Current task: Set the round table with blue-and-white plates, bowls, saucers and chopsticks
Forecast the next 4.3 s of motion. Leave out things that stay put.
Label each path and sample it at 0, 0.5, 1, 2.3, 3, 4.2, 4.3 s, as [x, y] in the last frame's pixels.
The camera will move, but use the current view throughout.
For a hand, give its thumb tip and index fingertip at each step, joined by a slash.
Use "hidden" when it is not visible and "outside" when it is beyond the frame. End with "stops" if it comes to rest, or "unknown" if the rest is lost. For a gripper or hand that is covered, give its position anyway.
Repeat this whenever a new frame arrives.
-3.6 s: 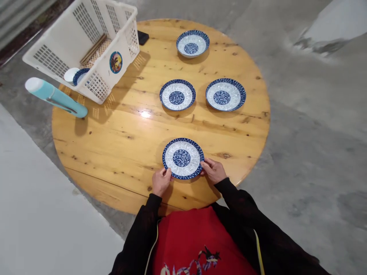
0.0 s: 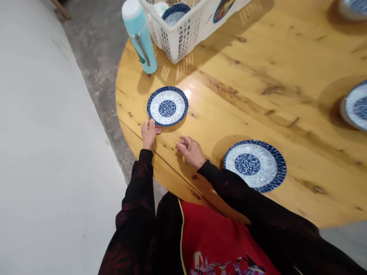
left hand: [153, 118]/[155, 124] [154, 119]/[155, 121] [153, 119]/[154, 123] [167, 159]/[166, 159] [222, 206]/[223, 202] outside outside
right hand: [177, 144]/[177, 138] [176, 130]/[179, 116] [176, 130]/[179, 117] [216, 200]/[208, 191] [259, 230]/[245, 213] outside outside

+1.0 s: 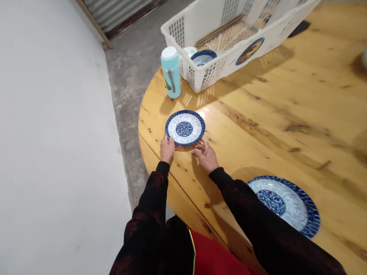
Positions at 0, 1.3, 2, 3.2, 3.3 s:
left hand: [173, 136]/[172, 139] [182, 178]/[181, 178] [241, 245]/[241, 241] outside outside
right hand: [194, 149]/[198, 138] [234, 236]/[223, 224] outside/[269, 263] unknown

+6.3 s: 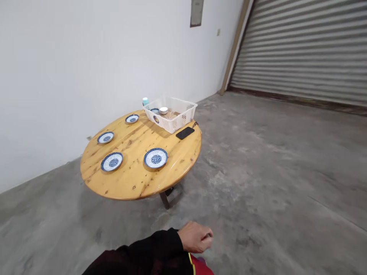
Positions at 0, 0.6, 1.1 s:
left hand: [209, 242]/[212, 242] [227, 204]/[228, 206] [217, 164]/[219, 166]

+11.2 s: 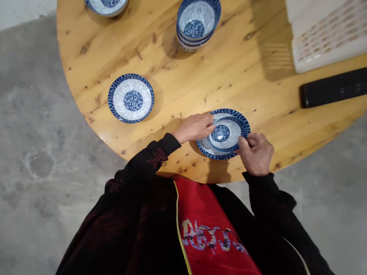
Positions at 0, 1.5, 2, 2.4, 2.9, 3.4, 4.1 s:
blue-and-white bowl: [226, 131] [221, 138] stops
blue-and-white bowl: [198, 18] [198, 18] [210, 4] outside [198, 165] [184, 211] [119, 204]
left hand: [212, 125]/[211, 129] [173, 30]/[170, 33] unknown

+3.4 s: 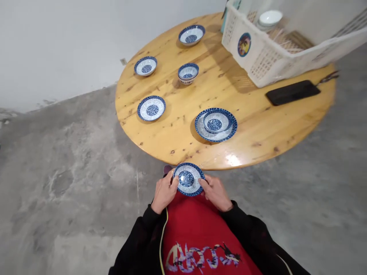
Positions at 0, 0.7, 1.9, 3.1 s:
blue-and-white bowl: [188, 179] [135, 169] [154, 109] [156, 111]
left hand: [176, 176]/[180, 170] [125, 167]/[132, 162] [145, 104]/[146, 108] [147, 105]/[153, 105]
right hand: [198, 179]/[200, 187] [144, 171]/[145, 176] [155, 114]/[156, 114] [154, 117]/[154, 117]

